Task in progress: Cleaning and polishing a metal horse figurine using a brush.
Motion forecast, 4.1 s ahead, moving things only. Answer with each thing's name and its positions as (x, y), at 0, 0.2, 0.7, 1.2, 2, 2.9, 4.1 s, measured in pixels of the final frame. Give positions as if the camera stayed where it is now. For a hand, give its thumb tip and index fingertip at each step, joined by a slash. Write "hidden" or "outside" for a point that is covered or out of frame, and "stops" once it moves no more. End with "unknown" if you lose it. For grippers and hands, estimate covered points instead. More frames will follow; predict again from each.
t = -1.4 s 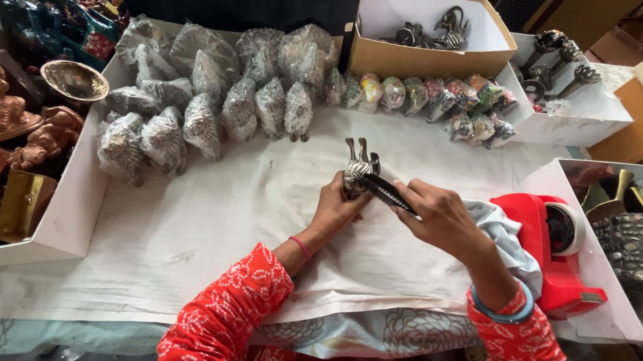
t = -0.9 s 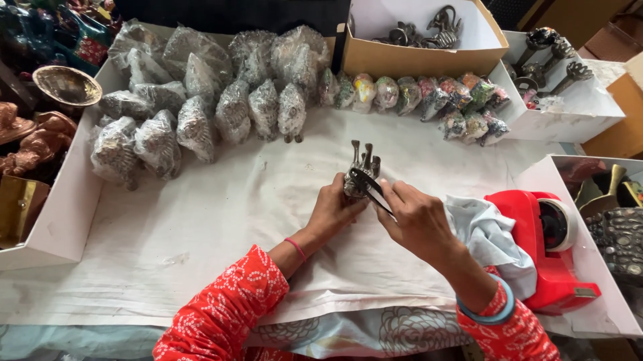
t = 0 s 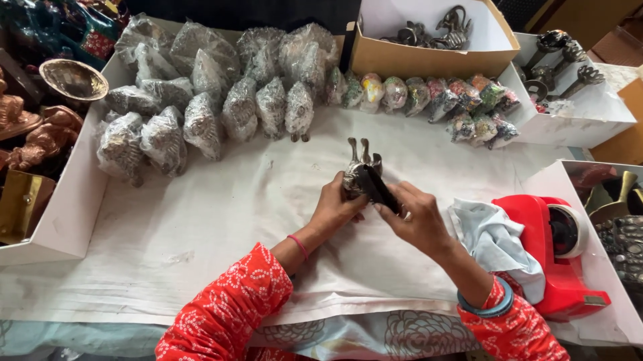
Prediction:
metal horse figurine: (359, 171) (364, 175) (374, 188) (374, 187) (363, 177) (376, 187) (360, 168)
black cleaning brush: (380, 190) (391, 177) (395, 197) (404, 177) (386, 191) (398, 185) (391, 173)
left hand: (368, 195)/(359, 185) (373, 199)/(358, 189) (379, 208)/(366, 186) (384, 204)/(370, 172) (372, 190)/(356, 166) (378, 208)/(369, 177) (357, 188)/(355, 165)
right hand: (377, 205)/(382, 187) (388, 193)/(395, 175) (395, 210)/(396, 186) (404, 192)/(411, 176) (384, 202)/(390, 178) (396, 195)/(402, 181) (391, 184)/(396, 163)

